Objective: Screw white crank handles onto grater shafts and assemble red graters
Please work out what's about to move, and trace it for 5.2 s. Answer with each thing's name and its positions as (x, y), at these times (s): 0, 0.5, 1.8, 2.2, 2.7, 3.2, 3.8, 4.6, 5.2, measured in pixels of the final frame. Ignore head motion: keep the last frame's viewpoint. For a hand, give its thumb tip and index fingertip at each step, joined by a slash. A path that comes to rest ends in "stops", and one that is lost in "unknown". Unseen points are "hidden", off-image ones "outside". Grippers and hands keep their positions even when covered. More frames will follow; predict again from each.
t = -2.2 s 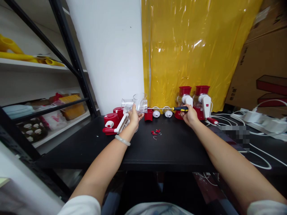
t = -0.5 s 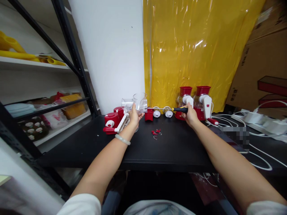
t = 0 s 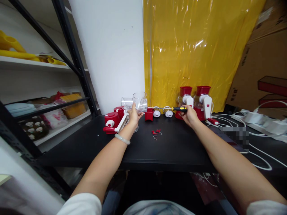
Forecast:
clear plastic grater housing: (136, 103) (136, 103) (136, 102) (147, 105) (151, 115) (152, 115) (152, 116) (152, 112) (153, 110)
black and yellow screwdriver: (173, 109) (174, 108) (175, 116) (177, 116) (177, 116) (178, 113) (181, 112) (182, 110) (180, 109)
left hand: (134, 102)/(134, 104) (135, 102)/(134, 104) (133, 102)/(133, 104) (149, 108)/(140, 106) (154, 120)/(149, 115) (158, 126)/(155, 125) (154, 122)/(151, 122) (149, 106)/(151, 108) (146, 105)/(154, 112)
right hand: (183, 106)/(183, 106) (184, 105)/(185, 106) (186, 104)/(185, 108) (190, 104)/(188, 107) (189, 104)/(187, 107) (192, 104)/(191, 105) (197, 103)/(194, 104) (201, 99)/(197, 103) (195, 98)/(193, 103)

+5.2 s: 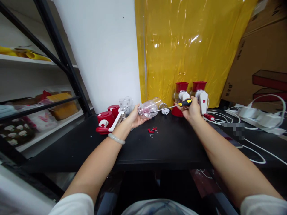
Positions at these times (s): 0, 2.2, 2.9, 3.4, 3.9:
clear plastic grater housing: (149, 108) (148, 115) stops
left hand: (141, 103)/(149, 110) (144, 118)/(141, 115) (145, 119)/(144, 107) stops

